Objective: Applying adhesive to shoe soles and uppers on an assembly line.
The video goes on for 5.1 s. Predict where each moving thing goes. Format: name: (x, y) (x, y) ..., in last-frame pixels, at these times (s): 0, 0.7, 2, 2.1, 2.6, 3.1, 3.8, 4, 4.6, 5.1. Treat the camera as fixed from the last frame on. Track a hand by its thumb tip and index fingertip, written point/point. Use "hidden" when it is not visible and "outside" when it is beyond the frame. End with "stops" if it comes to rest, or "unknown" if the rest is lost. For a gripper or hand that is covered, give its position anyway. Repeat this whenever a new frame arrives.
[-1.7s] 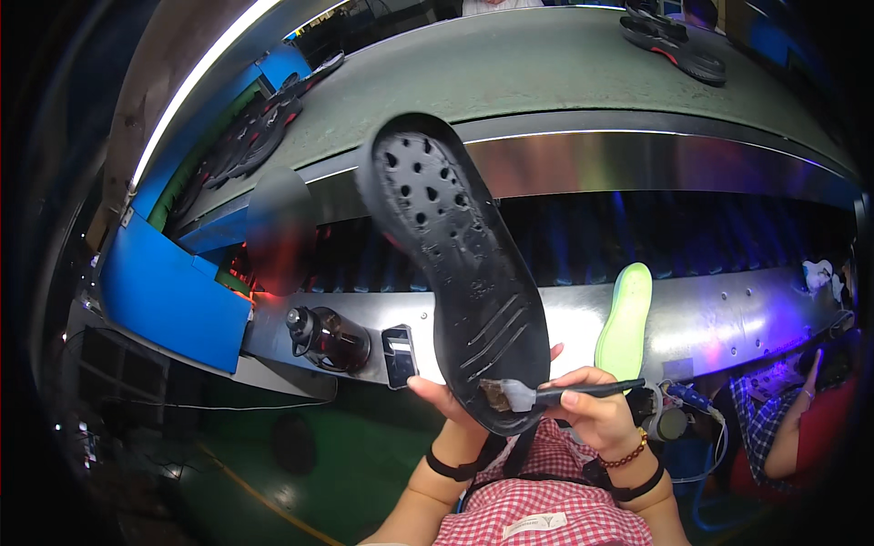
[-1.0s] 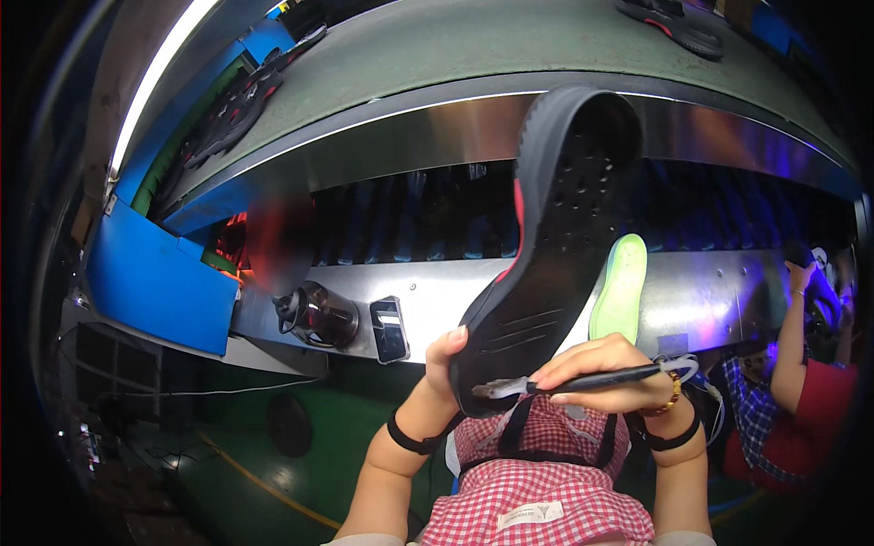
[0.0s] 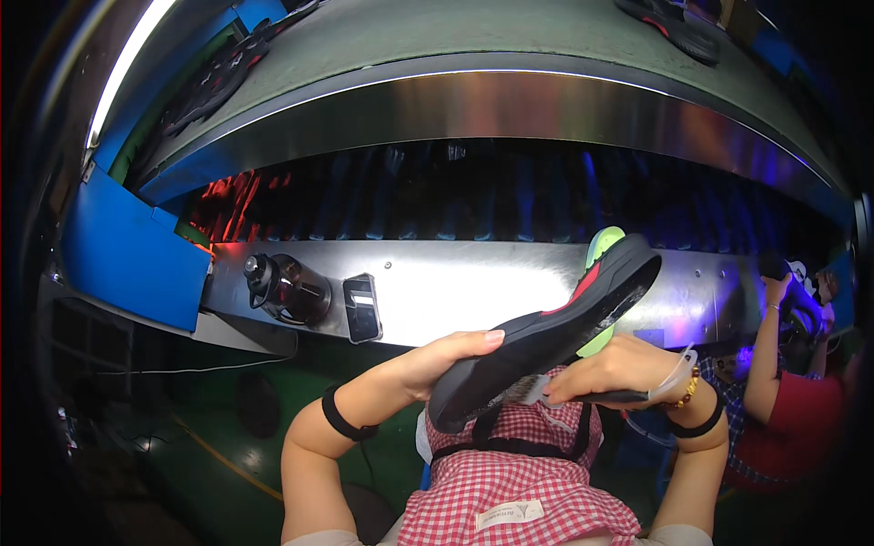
black shoe sole with red accent: (549, 334) (529, 332) (538, 335) (534, 330) (536, 298) (515, 298) (497, 301) (493, 295) (495, 291) (510, 291)
black-handled glue brush with tube: (580, 394) (623, 367) (591, 380) (597, 357) (558, 379) (577, 321) (518, 329) (500, 371) (522, 379) (515, 399)
left hand: (501, 337)/(526, 339) (470, 336)/(502, 337) (495, 336)/(520, 345) (486, 331)/(515, 334) (477, 311)/(519, 312) (468, 317)/(512, 317) (464, 325)/(497, 325) (452, 318)/(487, 318) (447, 312)/(483, 308) (456, 311)/(501, 309)
right hand: (583, 401)/(559, 399) (620, 379)/(594, 370) (577, 386)/(546, 384) (591, 369)/(567, 363) (546, 395)/(535, 385) (567, 317)/(566, 306) (511, 360)/(516, 333) (497, 386)/(499, 360) (517, 391)/(508, 373) (520, 407)/(511, 393)

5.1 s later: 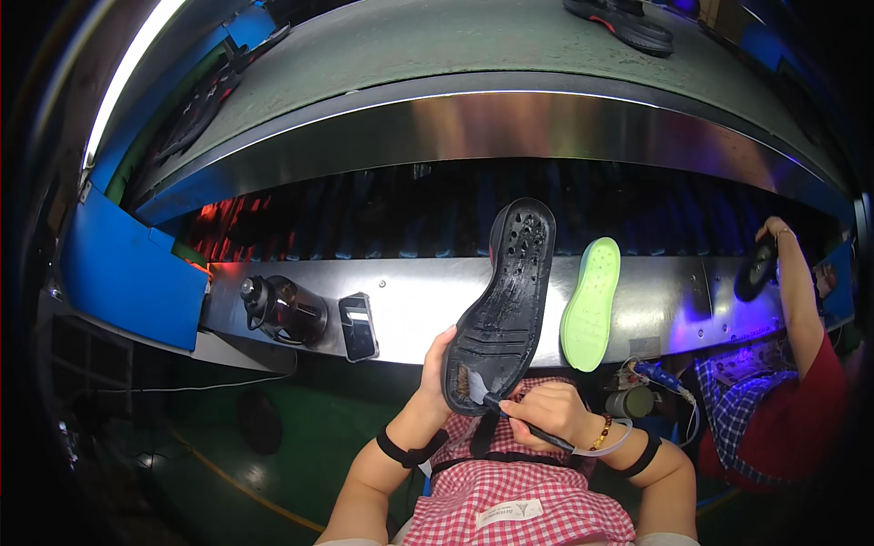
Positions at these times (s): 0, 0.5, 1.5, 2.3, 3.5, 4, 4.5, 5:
black shoe sole with red accent: (504, 307) (518, 314) (509, 314) (500, 319) (298, 58) stops
black-handled glue brush with tube: (512, 412) (516, 418) (514, 416) (589, 363) (624, 352) (586, 365) (574, 366) (591, 350)
lime green shoe sole: (590, 304) (590, 304) (590, 304) (590, 304) (588, 303) (572, 300) stops
left hand: (452, 328)/(496, 325) (465, 332)/(511, 331) (449, 332)/(496, 332) (443, 333)/(494, 334) (585, 360)/(585, 360) (560, 358)/(565, 353) stops
right hand: (517, 420)/(508, 407) (526, 431)/(511, 414) (534, 434)/(513, 427) (610, 369)/(598, 355) (636, 354)/(627, 348) (594, 369)/(591, 363) (575, 378)/(575, 363) (596, 353)/(594, 345)

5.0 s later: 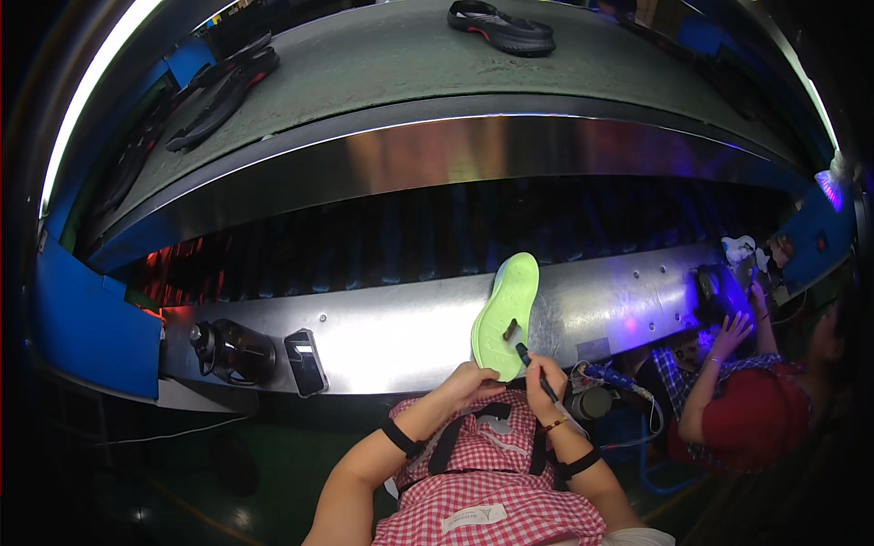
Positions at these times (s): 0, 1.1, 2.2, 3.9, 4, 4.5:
black shoe sole with red accent: (501, 30) (501, 30) (501, 30) (458, 348) stops
black-handled glue brush with tube: (530, 360) (526, 370) (571, 333) (500, 326) (502, 326) (488, 292)
lime green shoe sole: (504, 317) (512, 313) (531, 307) stops
left hand: (498, 373)/(504, 368) (507, 380)/(513, 369) (525, 97)/(525, 55) (392, 338)/(470, 320) (391, 338)/(470, 319) (397, 335)/(463, 313)
right hand: (535, 363)/(532, 355) (525, 394)/(524, 381) (580, 334)/(574, 326) (500, 334)/(492, 317) (499, 331)/(491, 314) (473, 297)/(469, 282)

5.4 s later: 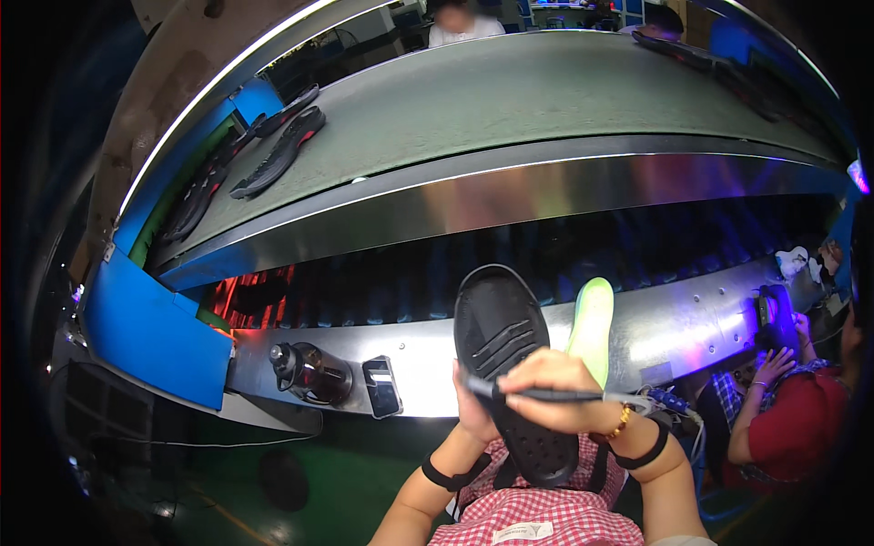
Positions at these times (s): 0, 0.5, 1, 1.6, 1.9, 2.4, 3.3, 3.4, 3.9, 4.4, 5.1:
black shoe sole with red accent: (512, 371) (494, 364) (433, 352) (413, 358) (410, 351) (434, 336) (447, 334) (447, 336) (444, 335) (431, 344) (479, 283)
black-handled glue brush with tube: (535, 393) (550, 379) (554, 427) (567, 433) (580, 428) (577, 399) (562, 392) (560, 396) (569, 397) (589, 431) (569, 415)
left hand: (445, 361)/(508, 339) (422, 361)/(485, 329) (374, 376)/(452, 325) (349, 382)/(424, 321) (347, 378)/(431, 324) (359, 355)/(432, 298) (374, 357)/(446, 297) (372, 358)/(444, 297) (370, 356)/(446, 295) (355, 365)/(437, 305) (429, 393)/(500, 330)
right hand: (519, 402)/(508, 388) (536, 389)/(529, 372) (535, 434)/(525, 422) (548, 442)/(538, 429) (571, 447)/(560, 436) (572, 413)/(563, 399) (546, 405)/(538, 385) (543, 409)/(535, 390) (558, 410)/(550, 391) (585, 443)/(574, 428) (568, 431)/(560, 414)

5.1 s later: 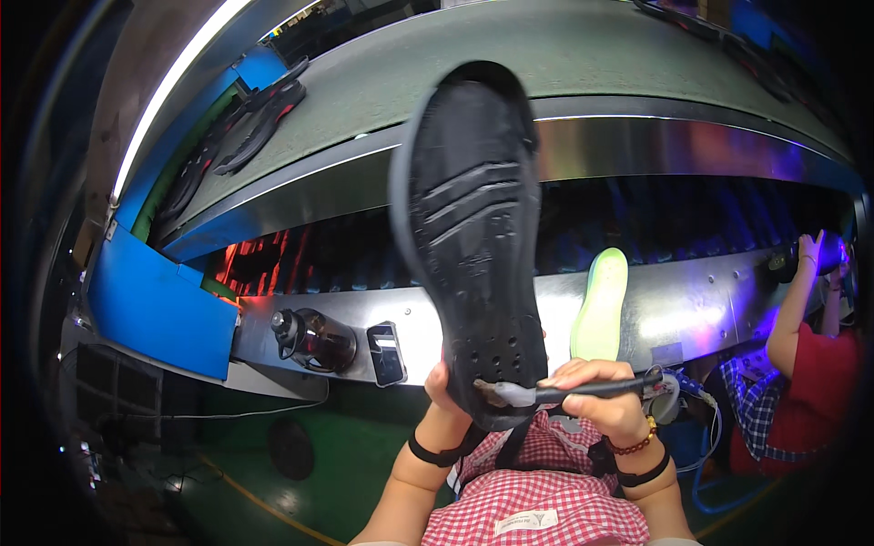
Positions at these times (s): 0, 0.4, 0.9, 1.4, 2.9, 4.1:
black shoe sole with red accent: (475, 246) (564, 306) (558, 344) (536, 356) (493, 336) (463, 351)
black-handled glue brush with tube: (567, 392) (576, 427) (591, 415) (610, 423) (540, 398) (567, 445)
left hand: (420, 362)/(499, 297) (480, 361)/(538, 335) (499, 367)/(536, 366) (474, 378)/(503, 370) (435, 324)/(503, 305) (378, 350)/(454, 300)
right hand: (565, 409)/(558, 390) (566, 443)/(544, 434) (591, 425)/(564, 422) (605, 433)/(583, 435) (529, 393)/(528, 386) (546, 451)/(538, 439)

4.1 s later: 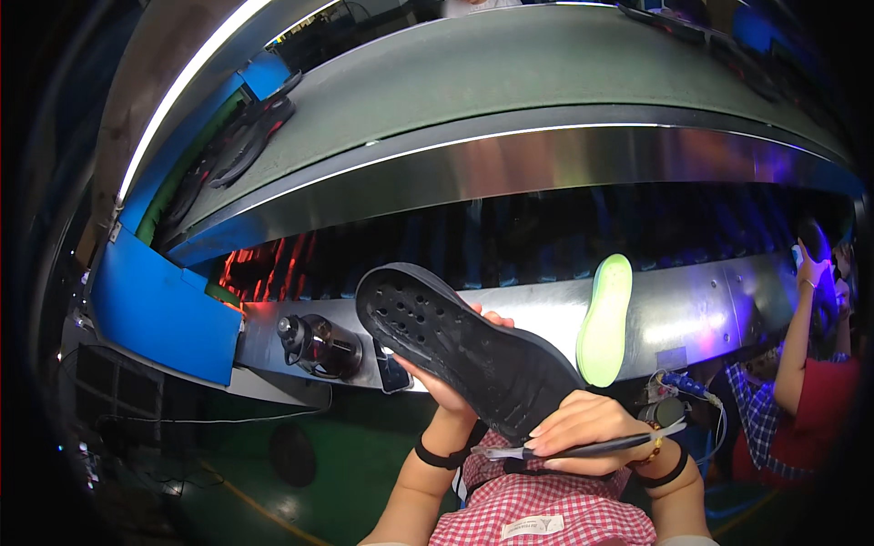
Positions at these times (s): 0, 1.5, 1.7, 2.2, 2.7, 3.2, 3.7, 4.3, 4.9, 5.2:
black shoe sole with red accent: (471, 355) (507, 272) (507, 265) (561, 274) (583, 344) (569, 366) (555, 362) (560, 359) (550, 369) (544, 368)
black-handled glue brush with tube: (574, 449) (579, 405) (575, 442) (582, 414) (601, 432) (610, 425) (626, 397) (616, 410) (649, 389) (654, 376)
left hand: (386, 354)/(464, 304) (438, 362)/(528, 309) (447, 349)/(524, 310) (474, 337)/(533, 317) (528, 345)/(564, 346) (529, 361)/(557, 371) (510, 364)/(536, 369) (507, 370)/(535, 374) (493, 390)/(521, 390) (490, 386)/(518, 380)
right hand: (553, 455)/(545, 443) (577, 415)/(570, 400) (571, 436)/(565, 421) (577, 432)/(565, 419) (592, 451)/(572, 448) (612, 430)/(584, 435) (635, 403)/(607, 402) (624, 415)/(598, 416) (656, 397)/(636, 390) (644, 389)/(631, 377)

